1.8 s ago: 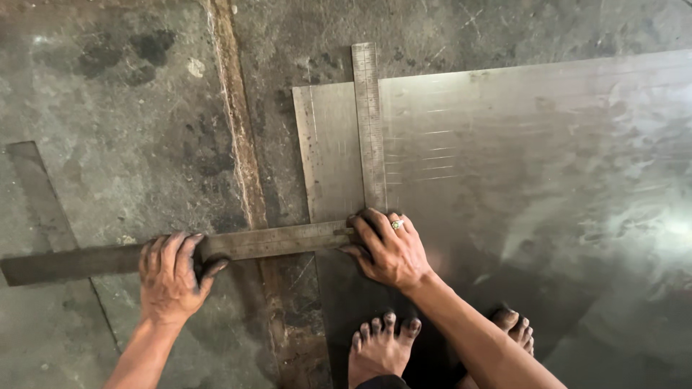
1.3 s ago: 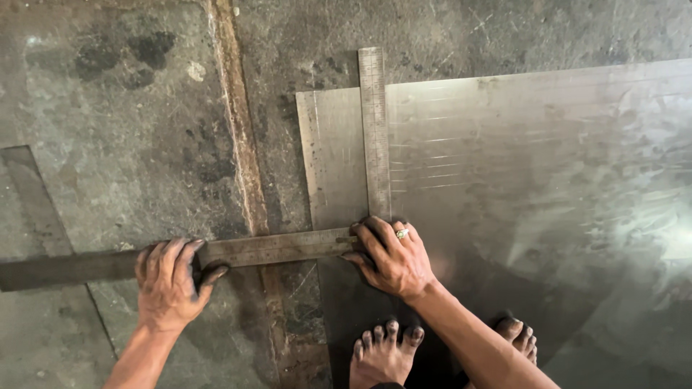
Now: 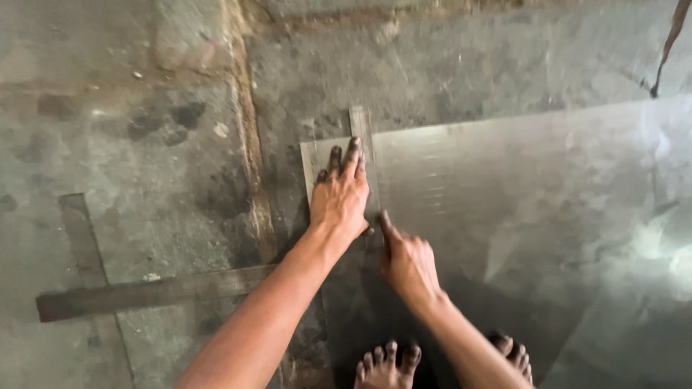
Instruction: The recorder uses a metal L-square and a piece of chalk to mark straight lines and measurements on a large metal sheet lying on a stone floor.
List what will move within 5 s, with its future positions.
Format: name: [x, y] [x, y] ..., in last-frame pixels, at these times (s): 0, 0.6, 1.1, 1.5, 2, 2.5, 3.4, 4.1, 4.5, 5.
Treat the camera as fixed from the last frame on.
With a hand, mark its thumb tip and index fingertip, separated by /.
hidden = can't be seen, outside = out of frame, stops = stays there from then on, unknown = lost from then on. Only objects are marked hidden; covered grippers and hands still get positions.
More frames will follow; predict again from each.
metal L-square: [257, 280] [261, 268] [266, 275] [271, 276] [267, 266] [235, 276] [217, 266] [249, 267] stops
small piece of chalk: hidden hidden [333, 269] [335, 271] [332, 260] [374, 223] [377, 201] [318, 262] stops
left hand: [364, 230]/[358, 150] [202, 298]/[179, 265] [198, 304]/[171, 276] [203, 306]/[177, 276] [215, 292]/[192, 251] [343, 231]/[334, 145] [317, 220]/[298, 172] [210, 289]/[185, 262] [213, 297]/[185, 270] [226, 288]/[198, 253]
right hand: [386, 231]/[384, 195] [335, 273]/[336, 241] [336, 281]/[338, 251] [341, 281]/[343, 250] [341, 271]/[341, 240] [381, 247]/[375, 218] [380, 215]/[381, 203] [324, 271]/[324, 242] [325, 277]/[326, 245] [326, 271]/[327, 240]

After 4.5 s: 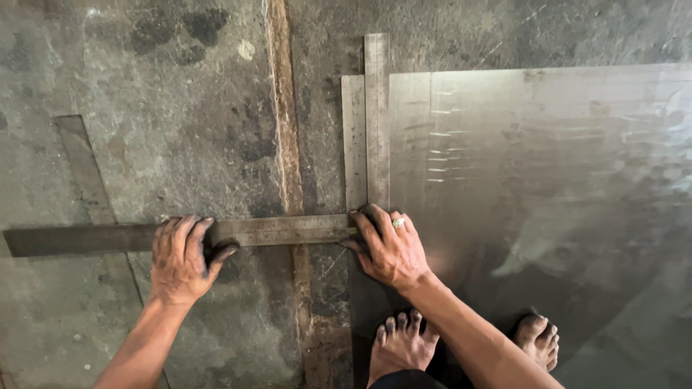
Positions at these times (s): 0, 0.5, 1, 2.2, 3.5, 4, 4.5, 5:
metal L-square: [277, 230] [279, 225] [255, 219] [269, 219] [278, 228] [241, 217] [241, 227] [226, 237]
small piece of chalk: [346, 230] [346, 226] [393, 190] hidden [345, 228] [362, 202] [378, 178] [371, 197]
left hand: [233, 251]/[207, 222] [249, 244]/[223, 206] [351, 179]/[359, 112] [223, 238]/[201, 206] [229, 249]/[211, 215] [364, 178]/[362, 88] [344, 171]/[356, 95] [349, 199]/[344, 119]
right hand: [351, 244]/[356, 212] [352, 238]/[357, 207] [404, 220]/[394, 186] [338, 234]/[344, 201] [350, 239]/[356, 208] [350, 229]/[350, 195] [375, 206]/[381, 163] [380, 222]/[381, 200]

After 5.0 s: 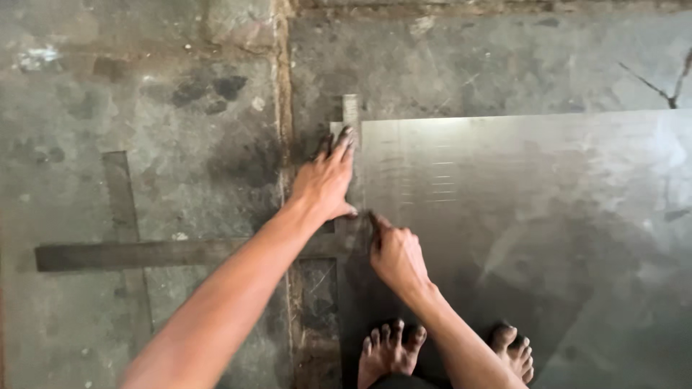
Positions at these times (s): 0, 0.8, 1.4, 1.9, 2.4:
metal L-square: [238, 251] [433, 169] [462, 202] [451, 174] [501, 175]
small piece of chalk: [371, 214] hidden hidden [466, 169] [393, 162]
left hand: [351, 215]/[346, 142] [292, 197]/[266, 151] [282, 230]/[264, 192] [343, 185]/[303, 130] [377, 183]/[305, 119]
right hand: [380, 238]/[380, 217] [489, 182]/[505, 155] [541, 213]/[567, 189] [482, 180]/[474, 164] [418, 171]/[399, 166]

